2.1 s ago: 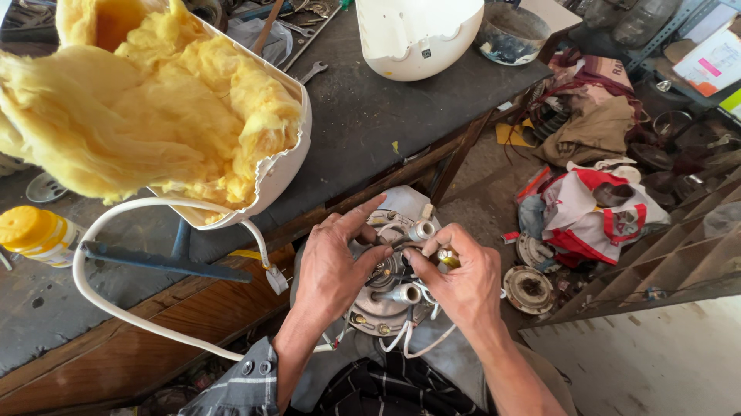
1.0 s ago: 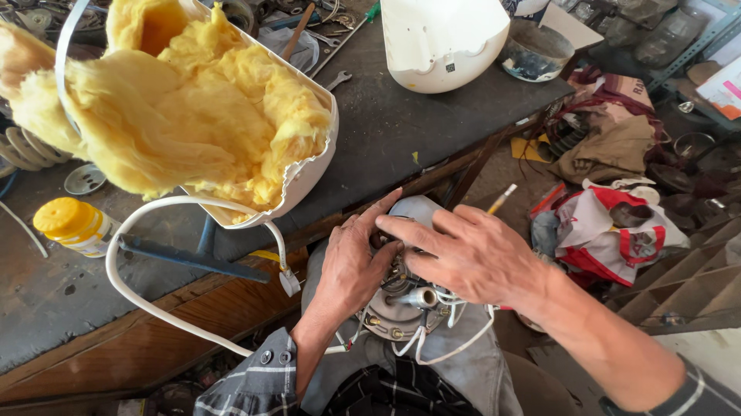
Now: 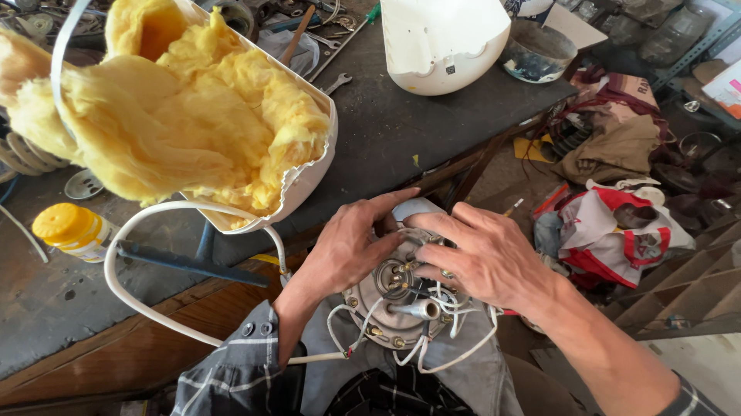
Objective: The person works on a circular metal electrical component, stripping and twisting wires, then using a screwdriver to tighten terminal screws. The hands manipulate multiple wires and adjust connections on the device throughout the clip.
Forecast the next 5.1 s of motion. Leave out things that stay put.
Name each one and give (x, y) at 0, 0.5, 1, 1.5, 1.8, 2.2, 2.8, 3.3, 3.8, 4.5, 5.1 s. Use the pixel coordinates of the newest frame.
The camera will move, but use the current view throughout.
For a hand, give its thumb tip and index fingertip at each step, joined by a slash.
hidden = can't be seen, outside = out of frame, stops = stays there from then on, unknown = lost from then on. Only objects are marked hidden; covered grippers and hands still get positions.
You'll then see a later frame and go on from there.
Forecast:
yellow-handled screwdriver: (507, 214) (505, 215) (502, 215) (445, 266) (441, 267) (505, 159) (404, 118) (390, 123) stops
left hand: (400, 240)/(414, 189) (401, 260)/(400, 206) (399, 252)/(397, 200) (397, 243)/(397, 193) (397, 243)/(397, 193) (398, 245)/(397, 196) (392, 241)/(389, 196) stops
right hand: (424, 277)/(430, 258) (426, 278)/(427, 261) (418, 276)/(417, 263) (418, 264)/(410, 252) (427, 264)/(410, 256) (458, 145)/(457, 151) (407, 134)/(398, 114) (405, 276)/(408, 258) (411, 272)/(399, 258) (408, 273)/(412, 256) (408, 275)/(410, 254)

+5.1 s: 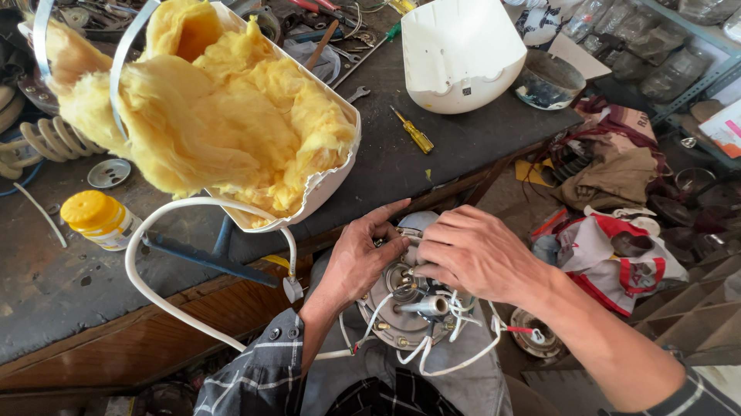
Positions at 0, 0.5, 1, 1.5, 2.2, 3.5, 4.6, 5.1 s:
round metal heater assembly with pipes and wires: (405, 287) (406, 286) (406, 286) (407, 286) (407, 285) (408, 289) (423, 300) (427, 293)
left hand: (406, 244)/(406, 200) (408, 244)/(407, 200) (407, 245)/(407, 200) (407, 244)/(407, 200) (408, 244)/(407, 199) (411, 252)/(411, 201) (443, 249)/(457, 211) (439, 315)/(439, 254)
right hand: (424, 279)/(427, 259) (422, 279)/(418, 260) (431, 281)/(424, 264) (431, 277)/(426, 258) (429, 280)/(431, 259) (460, 244)/(462, 229) (482, 295)/(488, 288) (468, 297)/(476, 289)

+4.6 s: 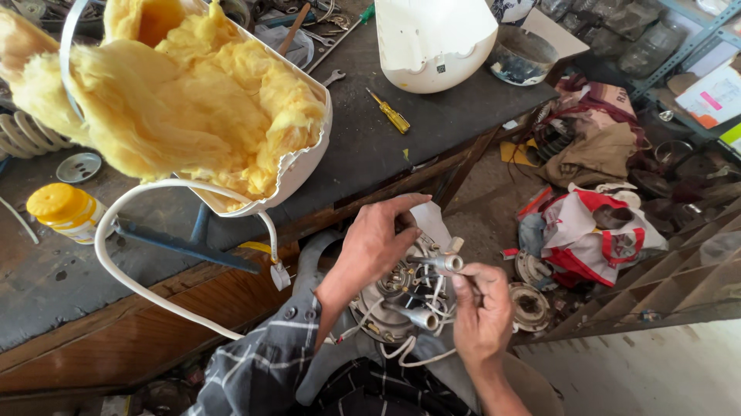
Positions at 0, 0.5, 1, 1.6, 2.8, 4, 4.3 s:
left hand: (415, 234)/(429, 195) (412, 298)/(409, 237) (412, 300)/(404, 239) (415, 314)/(422, 248) (415, 286)/(403, 223) (412, 291)/(397, 221) (413, 289)/(391, 221)
right hand: (458, 278)/(463, 271) (444, 280)/(450, 271) (450, 290)/(457, 278) (441, 293)/(449, 282) (431, 288)/(434, 276) (429, 291)/(427, 278) (427, 277)/(423, 266)

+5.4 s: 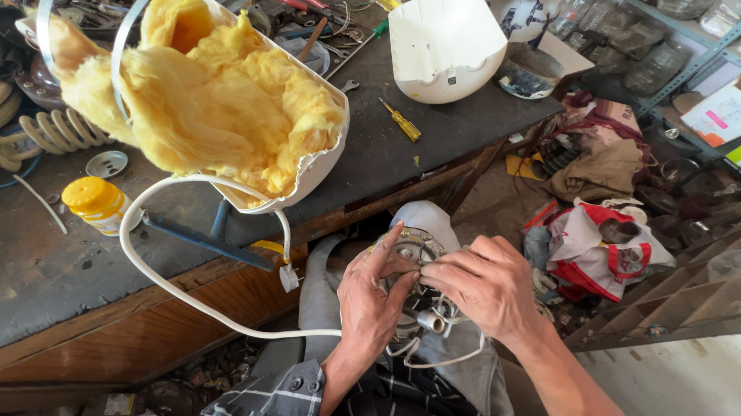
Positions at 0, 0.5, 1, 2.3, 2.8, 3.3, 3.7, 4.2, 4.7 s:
round metal heater assembly with pipes and wires: (405, 283) (407, 283) (409, 282) (406, 297) (410, 297) (405, 299) stops
left hand: (417, 278)/(400, 221) (418, 276)/(397, 222) (418, 268)/(392, 214) (431, 310)/(412, 259) (433, 309)/(413, 259) (430, 318)/(413, 261) (427, 312)/(416, 263) (429, 313)/(421, 266) (431, 314)/(422, 264)
right hand: (425, 284)/(427, 271) (429, 276)/(430, 264) (431, 270)/(433, 259) (441, 312)/(443, 300) (439, 311)/(446, 302) (444, 323)/(449, 311) (439, 313)/(445, 302) stops

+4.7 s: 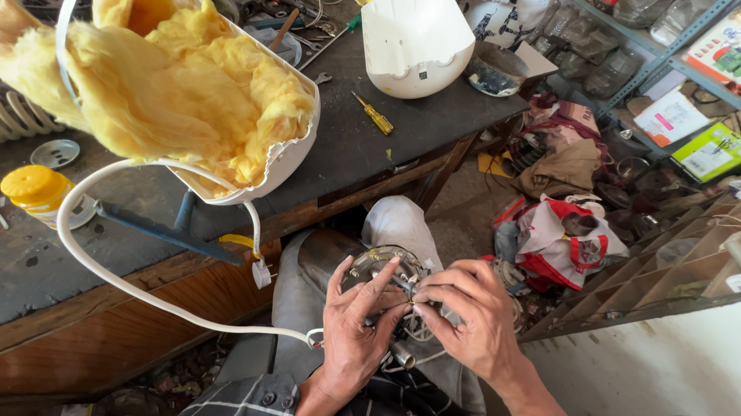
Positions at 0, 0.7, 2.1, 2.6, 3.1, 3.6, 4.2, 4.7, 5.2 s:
round metal heater assembly with pipes and wires: (380, 291) (381, 292) (381, 292) (381, 292) (382, 291) (382, 291) (378, 287) (381, 254) (382, 250)
left hand: (409, 307)/(399, 257) (410, 307)/(400, 257) (405, 311)/(397, 253) (406, 316)/(396, 254) (406, 313)/(396, 253) (403, 310)/(399, 252) (383, 258)/(405, 219) (396, 208)/(410, 186) (409, 222)/(414, 187)
right hand: (417, 308)/(422, 295) (417, 306)/(422, 294) (414, 309)/(423, 299) (415, 309)/(419, 299) (414, 307)/(418, 298) (409, 305)/(416, 298) (406, 276)/(411, 268) (411, 239)/(409, 226) (408, 241)/(407, 230)

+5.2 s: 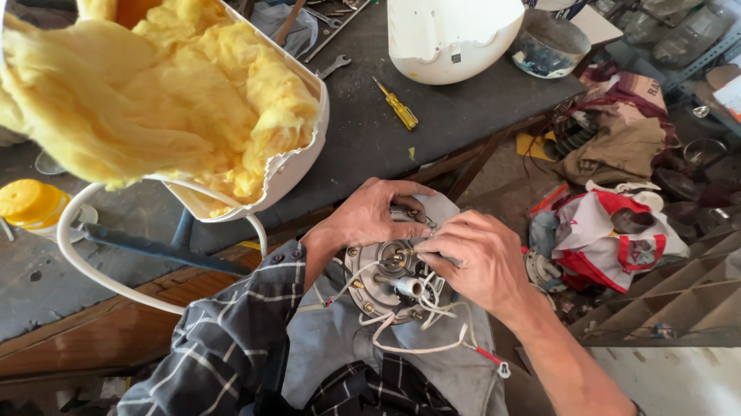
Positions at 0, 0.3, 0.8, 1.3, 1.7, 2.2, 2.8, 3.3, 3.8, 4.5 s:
yellow-handled screwdriver: (397, 105) (397, 105) (397, 105) (397, 105) (397, 105) (397, 105) (397, 105) (434, 101) (458, 243) (447, 249)
left hand: (425, 236)/(433, 192) (415, 236)/(435, 195) (416, 241)/(437, 205) (406, 243)/(436, 212) (409, 246)/(437, 214) (412, 243)/(436, 214) (414, 243)/(435, 217) (414, 234)/(432, 213) stops
right hand: (423, 259)/(422, 246) (419, 262)/(422, 250) (408, 261)/(413, 254) (402, 261)/(405, 253) (405, 261)/(412, 250) (410, 260)/(414, 249) (434, 152)/(438, 139) (430, 114)/(430, 93) (455, 245)/(476, 203) (447, 254)/(461, 217)

